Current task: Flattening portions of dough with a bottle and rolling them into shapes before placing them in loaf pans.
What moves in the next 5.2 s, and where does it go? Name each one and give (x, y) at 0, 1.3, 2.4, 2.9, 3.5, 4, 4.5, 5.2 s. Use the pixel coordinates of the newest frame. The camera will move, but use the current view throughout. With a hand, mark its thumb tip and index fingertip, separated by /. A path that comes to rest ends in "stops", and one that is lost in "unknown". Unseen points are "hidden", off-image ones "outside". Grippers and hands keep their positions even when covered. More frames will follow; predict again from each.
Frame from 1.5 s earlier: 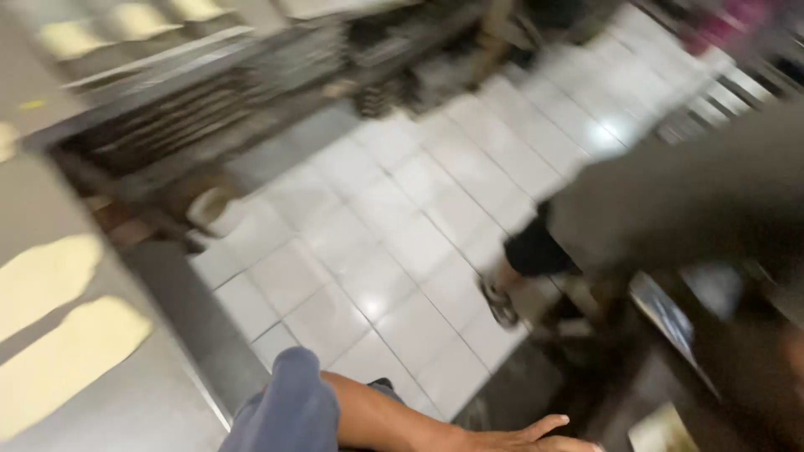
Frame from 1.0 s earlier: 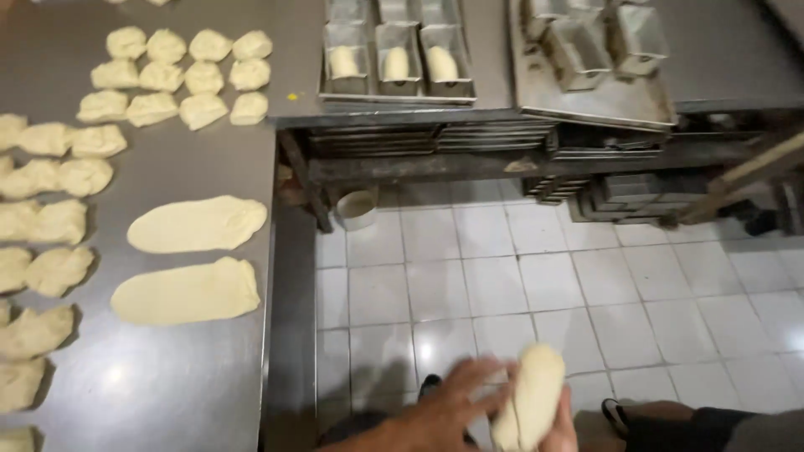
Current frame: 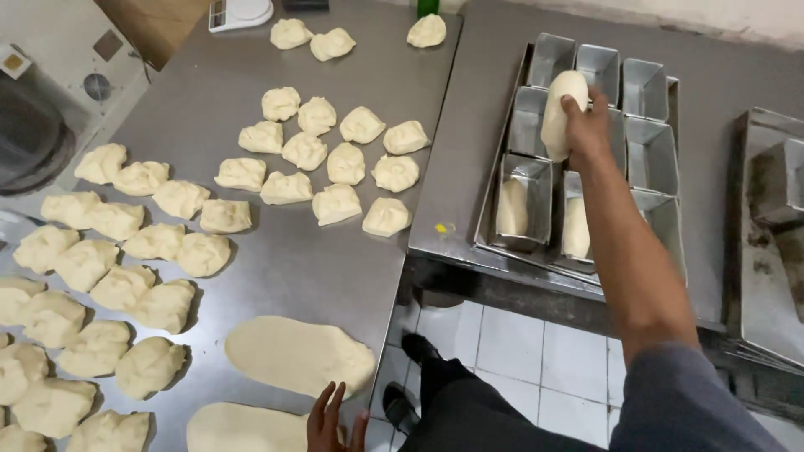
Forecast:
pale dough piece: (299, 355) (274, 406) (270, 404) (269, 408) (255, 402) (243, 396) (229, 393) (205, 401)
left hand: (363, 413)/(341, 388) (326, 432)/(311, 427) (317, 400)/(294, 419) (321, 405)/(281, 414) (279, 406)/(252, 407) (259, 402)/(241, 404) (224, 395)/(216, 396) (158, 433)/(162, 414)
right hand: (564, 96)/(581, 84) (343, 407)/(322, 399) (317, 411)/(305, 406) (304, 409)/(288, 406) (279, 392)/(263, 381) (264, 389)/(254, 385) (242, 369)/(235, 368) (233, 404)/(194, 399)

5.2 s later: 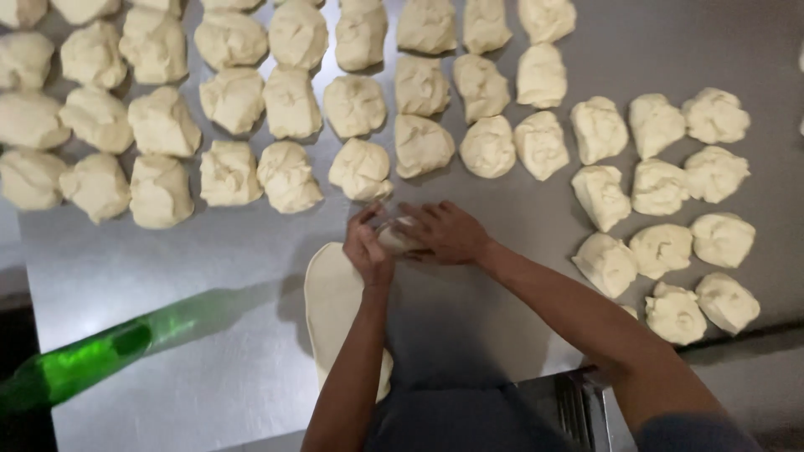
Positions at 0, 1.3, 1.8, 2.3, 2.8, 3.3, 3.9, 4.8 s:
pale dough piece: (400, 235) outside outside hidden hidden hidden hidden hidden
pale dough piece: (337, 314) (337, 314) (337, 314) (378, 328) (373, 320) (369, 314) (370, 313) (365, 263)
left hand: (362, 224)/(372, 206) (521, 351)/(518, 350) (370, 308)/(380, 310) (403, 410)/(388, 367) (395, 412)/(387, 388) (380, 354)/(362, 324) (360, 332)/(356, 308) (343, 249)/(350, 247)
right hand: (409, 261)/(396, 222) outside outside (445, 416)/(448, 382) (405, 384)/(395, 374) (398, 340)/(394, 325) (408, 307)/(401, 288) (385, 231)/(376, 229)

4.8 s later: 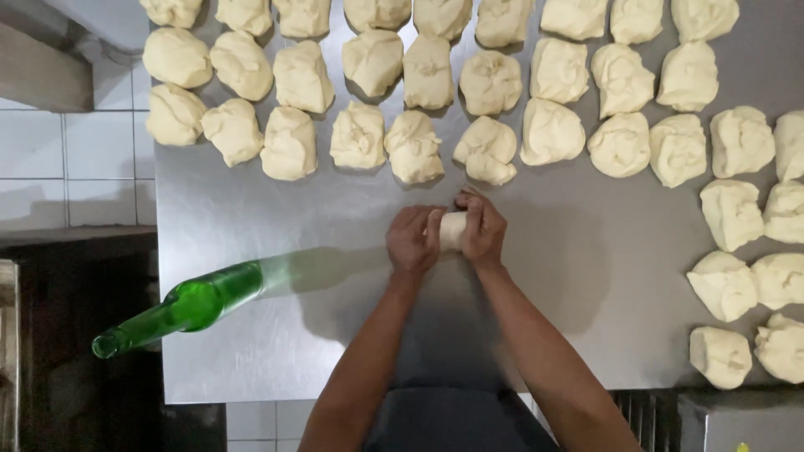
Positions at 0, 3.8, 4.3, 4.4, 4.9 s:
pale dough piece: hidden outside outside outside (772, 173)
green glass bottle: (188, 308) hidden hidden hidden (368, 253)
right hand: (477, 202)/(464, 200) outside outside outside outside

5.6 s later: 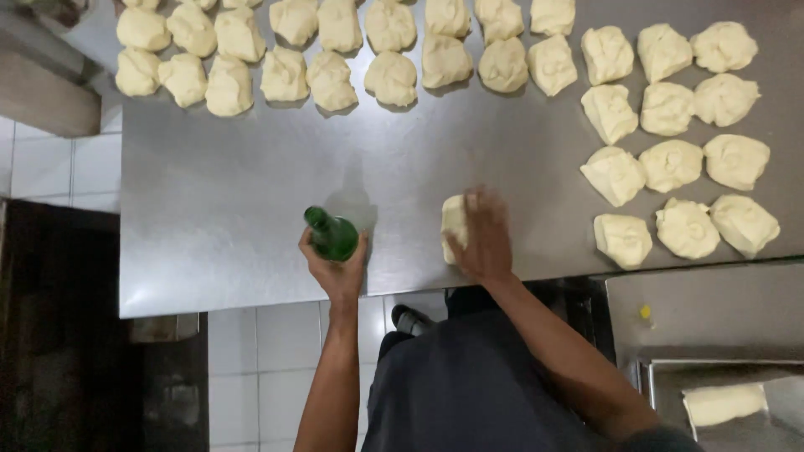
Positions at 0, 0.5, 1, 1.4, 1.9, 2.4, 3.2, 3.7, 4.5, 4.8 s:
pale dough piece: (459, 229) (482, 232) (483, 218) (485, 201) (479, 208) (487, 207) (489, 218) (482, 210) (476, 208) (472, 208)
green glass bottle: (330, 235) (499, 234) (499, 182) (496, 164) (503, 210) (518, 275) (518, 193) (516, 155) (476, 187) (466, 166)
left hand: (368, 238)/(320, 227) (486, 248)/(492, 208) (486, 150)/(473, 156) (483, 168)/(473, 142) (491, 166)/(467, 154) (503, 300)/(499, 268) (510, 200)/(501, 174) (496, 124)/(475, 128) (448, 175)/(441, 165) (451, 163)/(436, 152)
right hand: (444, 237)/(462, 201) (506, 233)/(506, 215) (498, 142)/(505, 155) (500, 153)/(497, 140) (501, 194)/(504, 181) (517, 302)/(515, 258) (530, 185)/(530, 177) (512, 133)/(517, 133) (469, 177)/(468, 158) (465, 156)/(465, 142)

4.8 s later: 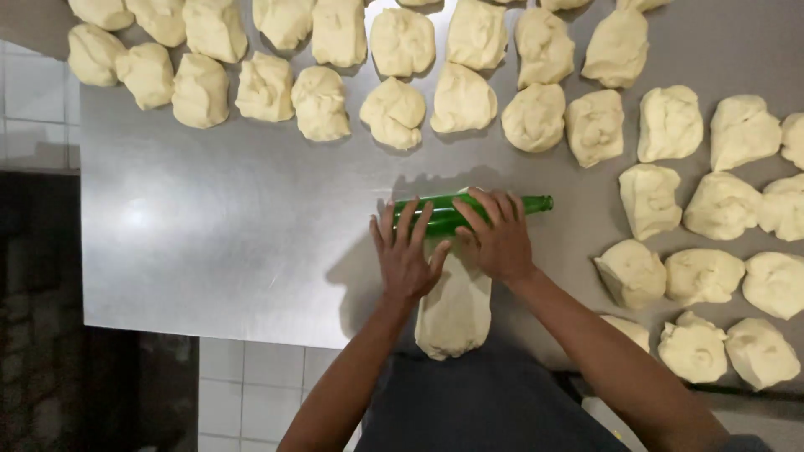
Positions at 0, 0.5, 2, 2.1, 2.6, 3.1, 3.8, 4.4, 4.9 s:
pale dough piece: (455, 279) (465, 283) (452, 295) (458, 286) (468, 280) (470, 274) (472, 249) (474, 237) (477, 213)
green glass bottle: (462, 212) (491, 320) (277, 259) stops
left hand: (440, 219)/(425, 203) (481, 271)/(461, 231) (434, 387)/(413, 348) (441, 386)/(443, 355) (462, 347)/(454, 332) (475, 370)/(461, 325) (476, 303)/(468, 271) (455, 231)/(457, 213) (453, 201)/(460, 192)
right hand: (458, 215)/(461, 196) (493, 301)/(496, 284) (455, 376)/(451, 353) (459, 368)/(456, 346) (460, 341)/(463, 331) (458, 354)/(466, 328) (481, 299)/(484, 272) (500, 234)/(492, 221) (498, 202)/(492, 187)

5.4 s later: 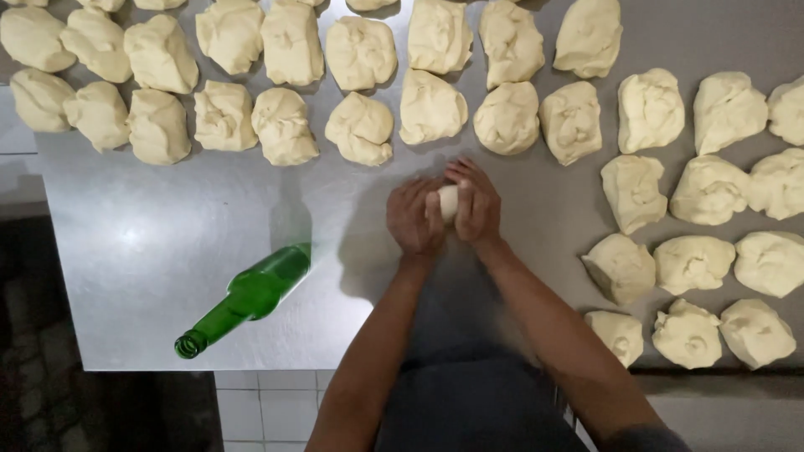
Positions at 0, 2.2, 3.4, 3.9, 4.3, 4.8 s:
pale dough piece: (448, 202) outside hidden hidden hidden hidden
pale dough piece: hidden outside outside (412, 347) (400, 351) (448, 363)
green glass bottle: (251, 295) (251, 295) (251, 295) (251, 295) (251, 295) (319, 280)
right hand: (465, 185)/(452, 176) outside outside (438, 399)/(446, 318) (425, 361)/(410, 329) (428, 400)/(430, 379)

